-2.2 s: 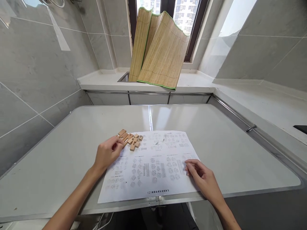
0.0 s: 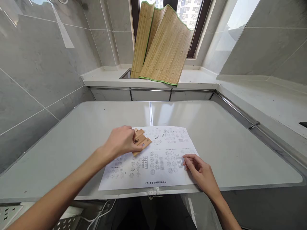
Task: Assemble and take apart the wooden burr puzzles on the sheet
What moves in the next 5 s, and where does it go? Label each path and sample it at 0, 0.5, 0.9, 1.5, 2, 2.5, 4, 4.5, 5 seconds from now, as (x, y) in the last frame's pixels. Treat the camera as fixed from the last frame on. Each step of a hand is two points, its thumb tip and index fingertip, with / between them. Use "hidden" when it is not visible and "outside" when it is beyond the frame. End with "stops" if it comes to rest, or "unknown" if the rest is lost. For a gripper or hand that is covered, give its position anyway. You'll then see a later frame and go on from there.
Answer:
dark flat notched wooden piece: (139, 133) (167, 149) (166, 149) (164, 148) (160, 145) (160, 145) (162, 153) (163, 154) (163, 155)
dark flat slotted wooden piece: (143, 146) (170, 164) (169, 164) (169, 164) (167, 164) (174, 154) (168, 156) stops
dark flat notched wooden piece: (141, 139) (168, 156) (167, 156) (159, 160) stops
left hand: (141, 146)/(132, 144) (168, 163)/(163, 156) (167, 154)/(161, 152) (166, 152)/(154, 154) (156, 141)/(156, 148) (155, 140)/(153, 149) (158, 146)/(154, 155) (159, 147)/(154, 157) (159, 148)/(155, 158)
right hand: (186, 159)/(183, 160) (185, 158)/(183, 160) (185, 158)/(183, 160) (184, 157)/(182, 160) (161, 170)/(171, 153) (172, 164)/(182, 145) (169, 168)/(171, 148) (170, 169)/(171, 151) (168, 170)/(172, 155)

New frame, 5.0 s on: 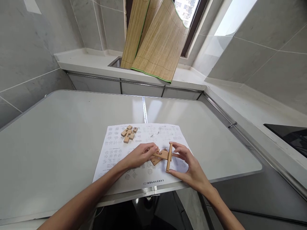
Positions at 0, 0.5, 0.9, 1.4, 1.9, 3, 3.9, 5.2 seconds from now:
dark flat notched wooden piece: (164, 155) (165, 157) (166, 158) (167, 158) (166, 158) (160, 141) (162, 141) (167, 160)
dark flat slotted wooden piece: (169, 157) (166, 157) (162, 157) (163, 157) (165, 158) (160, 141) (161, 140) (164, 160)
dark flat notched wooden piece: (156, 159) (156, 159) (156, 159) (156, 159) (156, 159) (161, 159) (188, 153) (170, 147)
left hand: (160, 147)/(154, 157) (160, 148)/(156, 159) (160, 150)/(158, 160) (161, 151)/(160, 160) (160, 150)/(159, 158) (154, 138)/(155, 145) (155, 140)/(157, 145) (160, 150)/(161, 158)
right hand: (169, 169)/(174, 154) (166, 168)/(173, 155) (163, 169)/(166, 155) (162, 169)/(165, 153) (166, 168)/(169, 155) (161, 163)/(168, 144) (188, 148)/(182, 144) (173, 139)/(172, 147)

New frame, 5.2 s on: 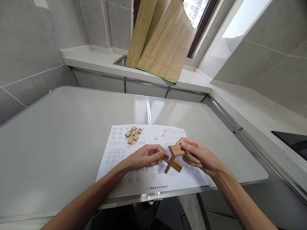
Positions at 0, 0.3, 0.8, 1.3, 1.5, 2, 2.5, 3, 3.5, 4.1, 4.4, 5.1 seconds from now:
dark flat notched wooden piece: (173, 164) (175, 168) (177, 173) (173, 164) (173, 162) (170, 162) (165, 158) (168, 153) (183, 133) stops
dark flat slotted wooden piece: (170, 164) (170, 169) (170, 172) (170, 164) (169, 161) (167, 160) (165, 154) (166, 147) (184, 133) (182, 130) stops
dark flat notched wooden piece: (177, 151) (175, 157) (176, 163) (171, 158) (170, 154) (165, 158) (159, 154) (161, 149) (182, 132) stops
light notched wooden block: (138, 134) (138, 134) (138, 134) (138, 134) (138, 134) (138, 134) (138, 134) (138, 134) (138, 134) (138, 134) (138, 134) (144, 135)
left hand: (167, 154)/(166, 162) (168, 156)/(165, 164) (168, 159)/(167, 167) (166, 152)/(167, 158) (165, 150)/(166, 156) (165, 149)/(165, 155) (169, 164)/(166, 147) (168, 155)/(165, 140) (163, 150)/(163, 144) (147, 136)/(147, 133) (127, 126)/(129, 124) (132, 141)/(135, 125)
right hand: (180, 143)/(179, 151) (175, 150)/(176, 156) (174, 155)/(174, 157) (170, 148)/(171, 152) (169, 151)/(174, 156) (166, 155)/(171, 161) (164, 152)/(164, 156) (170, 143)/(167, 149) (188, 132)/(189, 135) (174, 146)/(175, 143) (148, 145)/(148, 135) (142, 142)/(142, 128)

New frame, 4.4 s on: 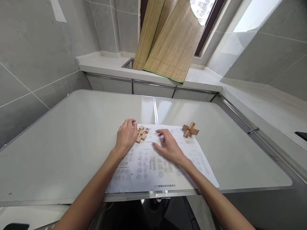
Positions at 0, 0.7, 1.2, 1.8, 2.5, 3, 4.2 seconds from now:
light notched wooden block: hidden (140, 129) (141, 124) (140, 121) (144, 126) (147, 130) (149, 137)
light notched wooden block: (145, 134) (152, 132) (156, 125) (156, 124) (154, 131) (155, 132) (153, 138)
left hand: (135, 124)/(136, 123) (140, 139)/(142, 123) (144, 132)/(140, 119) (135, 123)/(141, 121) (137, 125)/(147, 125) (142, 129)/(150, 127) (149, 144)/(154, 133)
right hand: (155, 143)/(155, 133) (149, 140)/(149, 126) (152, 132)/(156, 121) (153, 130)/(153, 121) (147, 138)/(151, 125) (148, 139)/(154, 125) (146, 144)/(149, 132)

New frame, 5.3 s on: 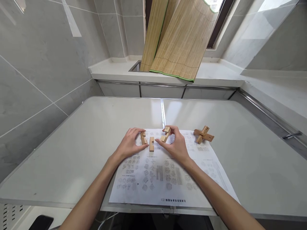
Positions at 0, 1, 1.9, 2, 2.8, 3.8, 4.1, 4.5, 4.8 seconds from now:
light notched wooden block: (152, 144) (150, 137) (152, 136) (152, 136) (153, 139) (148, 134) (138, 128) stops
light notched wooden block: (166, 134) (166, 139) (162, 131) (161, 131) (154, 138) (148, 132) (138, 126) stops
left hand: (147, 144)/(146, 133) (152, 148)/(149, 131) (155, 145)/(150, 131) (155, 145)/(150, 131) (158, 149)/(154, 134) (154, 143)/(148, 129) (146, 132)/(137, 124) (147, 132)/(138, 123) (145, 131)/(136, 123)
right hand: (157, 139)/(165, 128) (165, 132)/(173, 145) (166, 130)/(161, 133) (166, 130)/(162, 134) (158, 139)/(158, 137) (157, 137)/(157, 133) (151, 147)/(148, 140) (147, 150)/(145, 142) (148, 148)/(147, 145)

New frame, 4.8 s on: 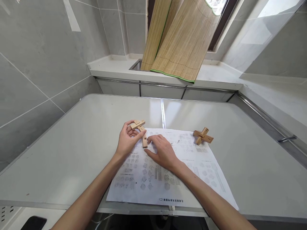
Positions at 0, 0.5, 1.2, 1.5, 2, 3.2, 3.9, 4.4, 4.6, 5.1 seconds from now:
light notched wooden block: (145, 142) (145, 141) (162, 133) (162, 134) (157, 131) (156, 137) (152, 140) (151, 142) (152, 140) (160, 134)
light notched wooden block: (140, 127) (140, 127) (147, 132) (148, 132) (147, 131) (155, 139) (156, 142) (156, 141) (155, 139) (159, 132)
light notched wooden block: (138, 125) (138, 125) (145, 130) (146, 130) (146, 128) (154, 136) (154, 137) (153, 140) (152, 139) (158, 131)
left hand: (145, 131)/(136, 122) (145, 131)/(136, 123) (152, 138)/(145, 127) (153, 139)/(146, 127) (153, 138)/(145, 125) (158, 148)/(155, 133) (159, 152)/(155, 134) (160, 151)/(158, 136) (159, 149)/(156, 133) (154, 139)/(150, 125)
right hand: (147, 149)/(147, 146) (150, 148)/(146, 147) (163, 132)/(158, 132) (163, 131)/(159, 136) (160, 134)/(155, 134) (160, 134)/(161, 146) (162, 134)/(157, 144) (161, 138)/(162, 145) (161, 136)/(163, 145) (164, 133)/(166, 143)

